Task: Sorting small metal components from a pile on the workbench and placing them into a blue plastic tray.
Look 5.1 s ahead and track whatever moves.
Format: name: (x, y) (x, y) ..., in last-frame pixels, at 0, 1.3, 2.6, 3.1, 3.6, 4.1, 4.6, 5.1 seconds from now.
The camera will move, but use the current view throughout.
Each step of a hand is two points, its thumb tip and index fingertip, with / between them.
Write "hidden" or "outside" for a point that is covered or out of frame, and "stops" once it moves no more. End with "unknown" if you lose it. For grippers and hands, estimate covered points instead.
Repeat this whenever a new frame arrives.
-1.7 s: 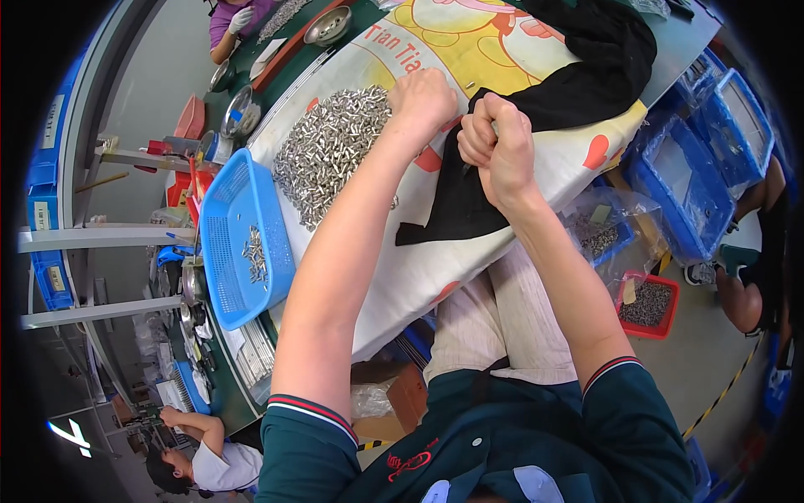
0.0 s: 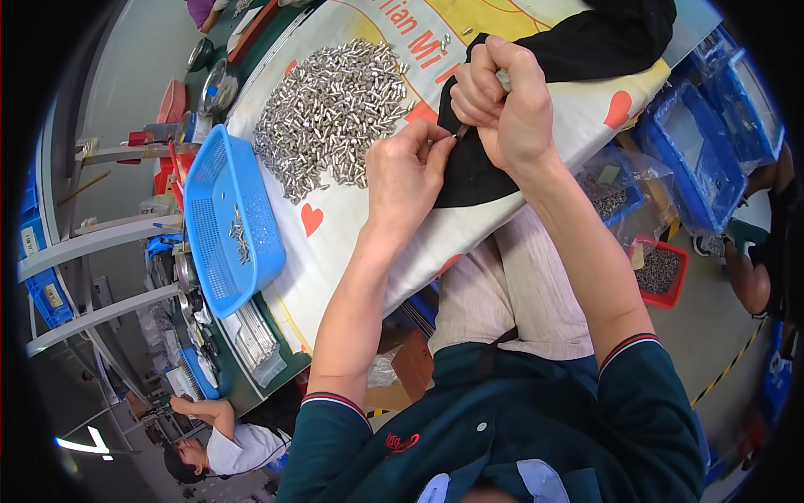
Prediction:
right hand: (484, 42)/(501, 97) (483, 43)/(501, 95) (495, 41)/(508, 92) (489, 47)/(504, 99) (493, 46)/(506, 99) (485, 44)/(502, 99) (458, 51)/(478, 106) (483, 45)/(504, 92)

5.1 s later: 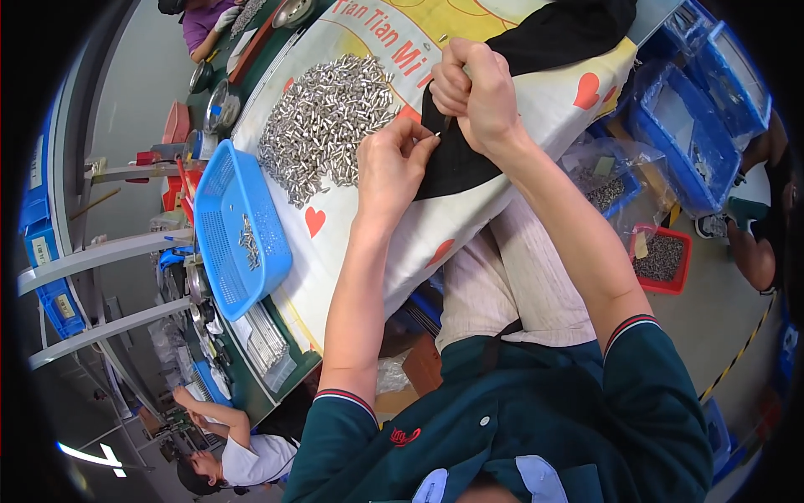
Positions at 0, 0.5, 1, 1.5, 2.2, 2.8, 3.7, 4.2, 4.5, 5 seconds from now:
small metal pin: (437, 135) (407, 115) (396, 123) hidden hidden hidden hidden hidden hidden hidden
small metal pin: (426, 47) (426, 47) (426, 47) (433, 44) (433, 134) (436, 135) (434, 134) (438, 129) (392, 117) (371, 118)
left hand: (429, 143)/(421, 143) (402, 120)/(406, 128) (379, 113)/(396, 116) (426, 51)/(415, 56) (423, 145)/(418, 143) (424, 143)/(421, 144) (424, 144)/(419, 141) (433, 136)/(427, 131) (385, 114)/(392, 122) (355, 101)/(365, 103)

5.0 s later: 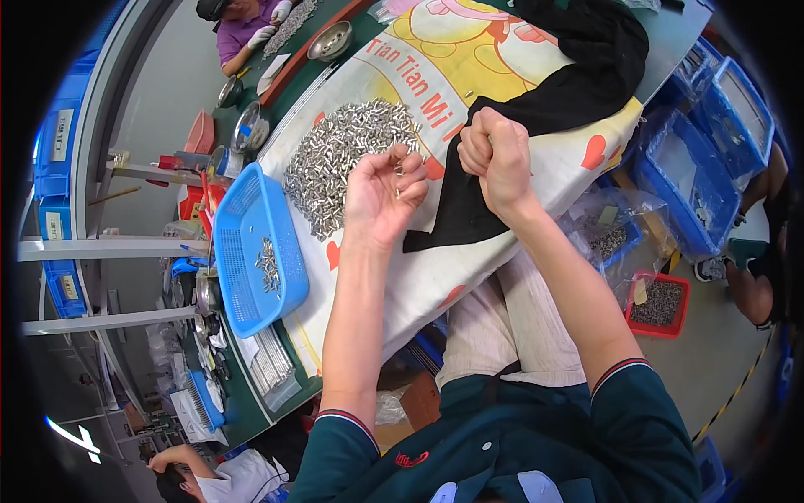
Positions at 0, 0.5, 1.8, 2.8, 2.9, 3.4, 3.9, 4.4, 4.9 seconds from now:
small metal pin: (469, 94) (467, 93) (456, 187) (456, 186) (454, 186) (457, 185) (448, 189) (446, 184) (379, 173)
left hand: (384, 150)/(393, 154) (461, 95)/(452, 94) (447, 193)/(443, 191) (446, 193)/(444, 190) (445, 191)/(443, 189) (449, 190)/(444, 185) (420, 171)/(425, 172) (446, 190)/(435, 186) (370, 171)/(378, 171)

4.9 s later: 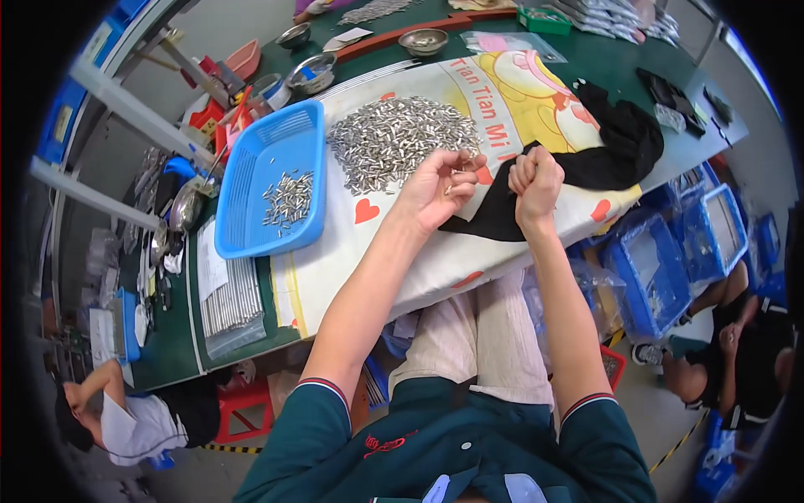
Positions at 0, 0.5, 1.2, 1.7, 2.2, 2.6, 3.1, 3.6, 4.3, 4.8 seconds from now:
left hand: (457, 154)/(465, 157) (260, 132)/(269, 124) (396, 150)/(400, 149) (408, 168)/(411, 162) (405, 167)/(407, 164) (406, 171)/(408, 167) (410, 181)/(398, 162) (397, 177)/(397, 168) (400, 164)/(399, 162) (402, 163)/(401, 160)
right hand: (539, 150)/(536, 180) (539, 139)/(540, 170) (519, 151)/(522, 177) (485, 145)/(491, 143) (506, 139)/(516, 136) (469, 157)/(464, 153) (421, 145)/(419, 139) (421, 143)/(423, 139) (495, 192)/(490, 185) (529, 221)/(527, 215)

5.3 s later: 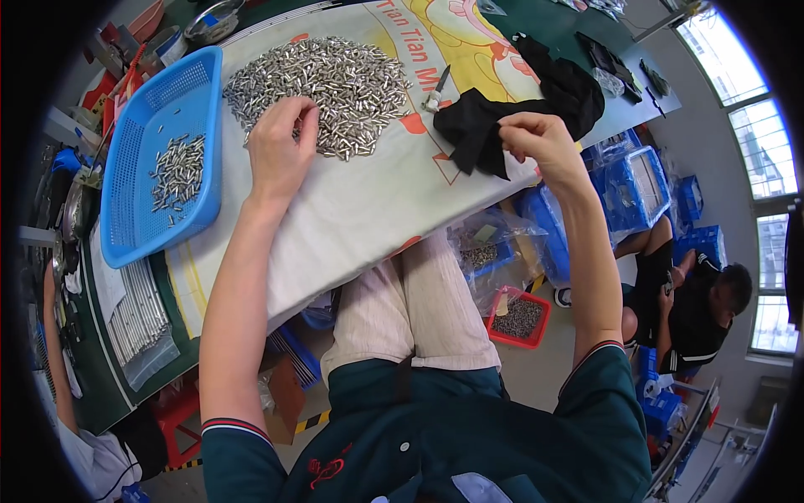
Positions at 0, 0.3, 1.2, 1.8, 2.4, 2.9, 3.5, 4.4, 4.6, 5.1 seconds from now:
small metal pins: hidden hidden (312, 112) (303, 130) hidden hidden hidden hidden hidden hidden
small metal pins: hidden hidden (392, 113) (363, 149) hidden hidden hidden hidden hidden hidden
left hand: (309, 112)/(307, 108) (313, 113)/(310, 112) (309, 119)/(307, 113) (295, 135)/(294, 131) (302, 144)/(301, 140) (302, 145)/(302, 139) (279, 131)/(279, 129) (306, 145)/(309, 140) (305, 146)/(308, 142) (300, 154)/(303, 147)
right hand: (500, 135)/(493, 135) (524, 134)/(522, 130) (400, 118)/(397, 107) (372, 152)/(372, 143) (387, 155)/(387, 152) (393, 137)/(396, 135) (390, 150)/(390, 146) (383, 149)/(384, 145) (382, 151)/(382, 147) (383, 165)/(381, 159)

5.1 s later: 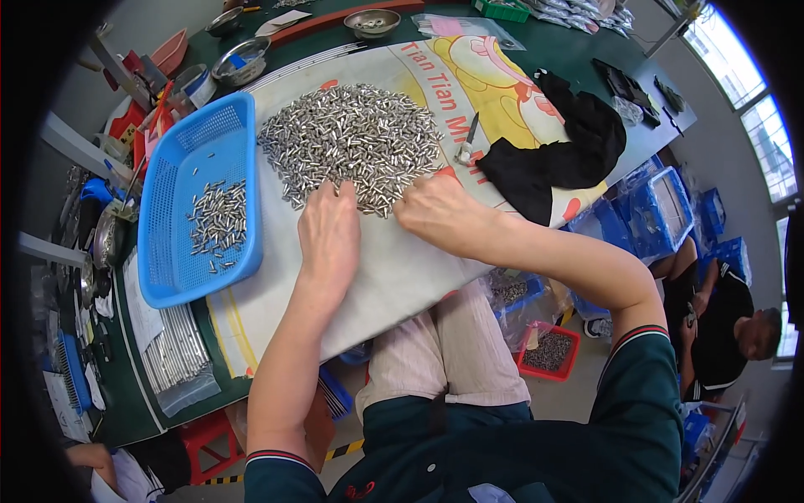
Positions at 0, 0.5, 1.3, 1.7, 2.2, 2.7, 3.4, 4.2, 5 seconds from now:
small metal pins: hidden hidden (314, 161) (332, 167) (335, 163) (344, 168) (345, 182) stops
small metal pins: hidden hidden (355, 155) (344, 165) (347, 162) (349, 166) (349, 179) stops
left hand: (334, 209)/(337, 202) (333, 210)/(337, 207) (312, 170)/(314, 161) (330, 173)/(332, 162) (331, 169)/(332, 155) (336, 175)/(344, 165) (335, 175)/(351, 179) (334, 179)/(349, 181) (330, 184)/(352, 182)
right hand: (415, 219)/(413, 214) (412, 220)/(413, 216) (355, 163)/(355, 152) (345, 173)/(343, 161) (344, 170)/(343, 161) (351, 172)/(350, 169) (353, 179)/(355, 183) stops

